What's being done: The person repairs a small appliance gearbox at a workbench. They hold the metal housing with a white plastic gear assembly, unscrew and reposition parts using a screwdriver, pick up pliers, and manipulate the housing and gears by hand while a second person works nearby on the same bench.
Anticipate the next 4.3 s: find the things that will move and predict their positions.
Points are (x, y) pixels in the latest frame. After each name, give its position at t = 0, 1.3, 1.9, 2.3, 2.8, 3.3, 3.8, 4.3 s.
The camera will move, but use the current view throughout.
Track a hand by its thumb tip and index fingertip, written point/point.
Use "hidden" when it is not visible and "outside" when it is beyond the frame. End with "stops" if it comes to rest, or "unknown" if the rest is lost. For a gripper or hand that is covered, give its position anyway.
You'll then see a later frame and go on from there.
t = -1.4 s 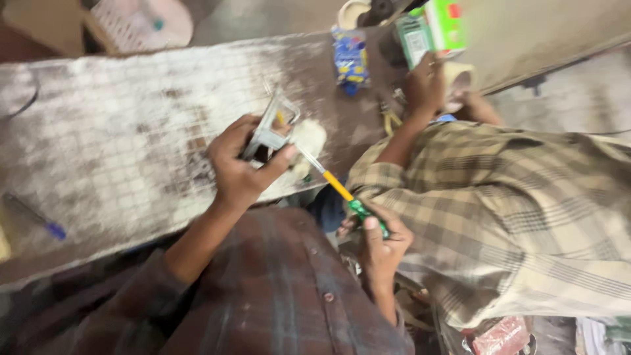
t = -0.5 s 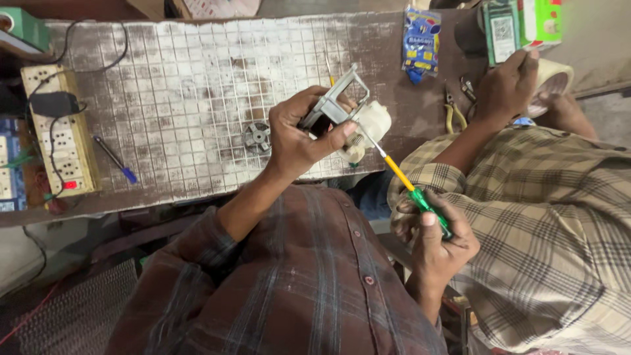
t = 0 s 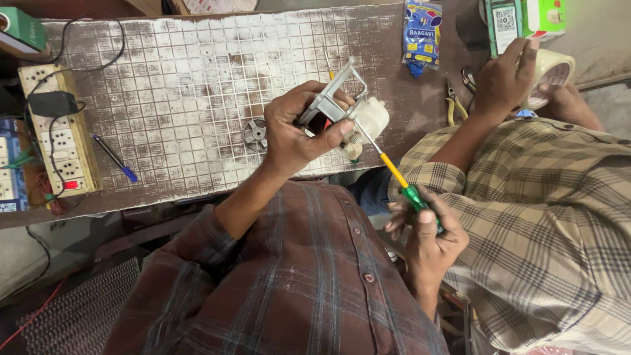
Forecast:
metal housing with white plastic gearbox: (343, 111) (350, 133) (354, 146) (355, 144) (332, 122) (329, 171) (326, 185) (319, 217)
screwdriver with green handle and yellow shaft: (400, 179) (384, 198) (393, 201) (383, 198) (362, 180) (357, 217) (360, 227) (356, 239)
left hand: (347, 123)/(342, 107) (350, 143)/(347, 126) (360, 150)/(358, 135) (362, 148)/(359, 135) (338, 126)/(340, 104) (337, 172)/(334, 166) (332, 184)/(327, 179) (321, 213)/(319, 205)
right hand: (426, 211)/(419, 189) (392, 214)/(395, 198) (390, 213)/(402, 196) (386, 210)/(387, 204) (369, 194)/(371, 193) (366, 230)/(365, 223) (360, 242)/(372, 230) (354, 246)/(359, 236)

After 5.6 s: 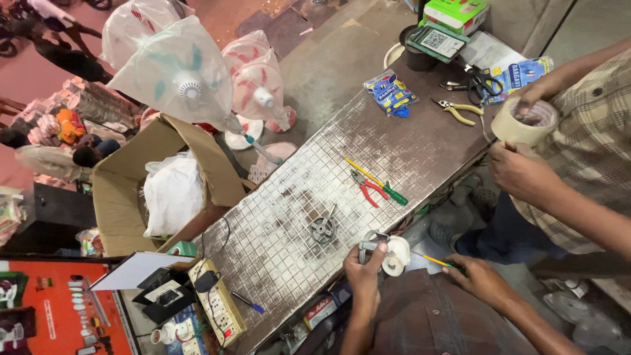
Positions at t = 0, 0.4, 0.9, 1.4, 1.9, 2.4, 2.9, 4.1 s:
metal housing with white plastic gearbox: (385, 251) (385, 260) (408, 231) (403, 237) (376, 256) (383, 249) (377, 225) (312, 179)
screwdriver with green handle and yellow shaft: (440, 262) (443, 265) (460, 269) (468, 244) (440, 259) (440, 262) (452, 247) (362, 189)
left hand: (382, 247)/(379, 243) (380, 254)/(374, 249) (409, 228)/(399, 221) (404, 231)/(399, 232) (376, 249)/(372, 245) (380, 241)/(376, 237) (373, 224)/(369, 220) (315, 180)/(312, 177)
right hand: (437, 266)/(439, 256) (444, 273)/(444, 260) (472, 186)/(463, 182) (460, 220)/(459, 209) (446, 277)/(448, 257) (444, 276)/(448, 258) (466, 260)/(473, 242) (376, 194)/(377, 186)

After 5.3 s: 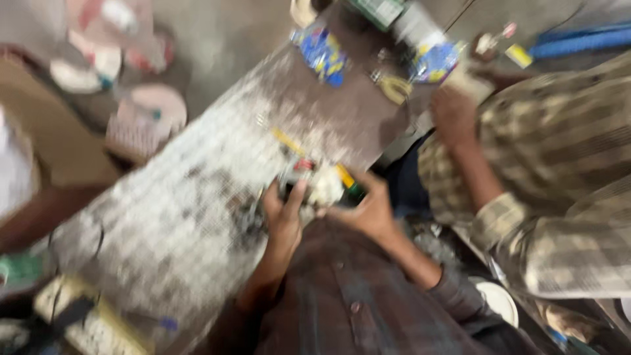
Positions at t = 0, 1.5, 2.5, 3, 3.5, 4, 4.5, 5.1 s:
metal housing with white plastic gearbox: (312, 188) (308, 191) (307, 201) (319, 196) (323, 194) (326, 196) stops
screwdriver with green handle and yellow shaft: (350, 181) (359, 205) (393, 185) (377, 190) (373, 185) (370, 182) (372, 185) (376, 188)
left hand: (302, 184)/(297, 172) (305, 204)/(292, 163) (271, 193)/(319, 178) (295, 189)/(320, 181) (302, 186)/(323, 180) (306, 188)/(326, 183) (305, 189)/(324, 182) (307, 191)/(323, 187)
right hand: (320, 212)/(339, 163) (342, 228)/(362, 171) (425, 185)/(465, 156) (406, 183)/(456, 151) (402, 177)/(438, 147) (399, 175)/(431, 137) (399, 175)/(436, 132) (405, 181)/(443, 133)

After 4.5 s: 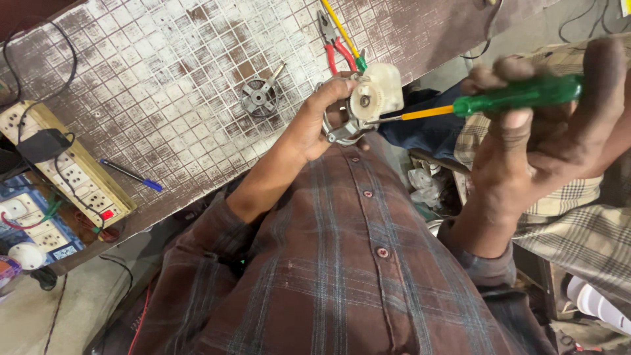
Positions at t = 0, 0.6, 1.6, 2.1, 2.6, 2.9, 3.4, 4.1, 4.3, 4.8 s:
metal housing with white plastic gearbox: (364, 102) (362, 105) (358, 95) (359, 97) (358, 115) (399, 154) (432, 248) (414, 260) (422, 265) (412, 224)
screwdriver with green handle and yellow shaft: (451, 109) (448, 115) (395, 126) (390, 127) (389, 138) (430, 179) (467, 255) (447, 258) (462, 266) (444, 220)
left hand: (345, 85)/(367, 83) (344, 87)/(362, 88) (344, 83)/(351, 66) (342, 84)/(353, 72) (344, 100)/(353, 88) (388, 143)/(393, 128) (421, 244)/(418, 227) (405, 261)/(398, 244) (413, 265)/(406, 247) (402, 226)/(400, 208)
right hand: (502, 110)/(604, 61) (497, 120)/(596, 67) (381, 126)/(384, 107) (371, 126)/(381, 117) (376, 142)/(383, 128) (417, 183)/(423, 167) (456, 261)/(454, 252) (433, 269)/(432, 259) (442, 279)/(442, 266) (425, 233)/(428, 220)

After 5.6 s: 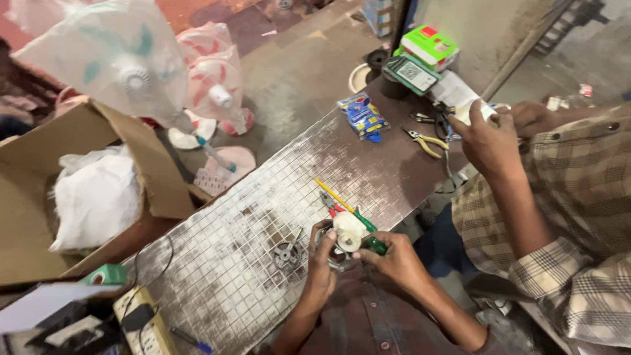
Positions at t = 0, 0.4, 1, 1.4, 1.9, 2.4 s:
metal housing with white plastic gearbox: (342, 240) (325, 232) (332, 237) (327, 233) stops
screwdriver with green handle and yellow shaft: (374, 245) (354, 236) (359, 244) (355, 241) stops
left hand: (329, 234)/(331, 221) (313, 226)/(318, 214) (313, 227)/(324, 219) stops
right hand: (356, 254)/(363, 246) (338, 246)/(345, 235) (344, 250)/(349, 240) (339, 248)/(346, 238) stops

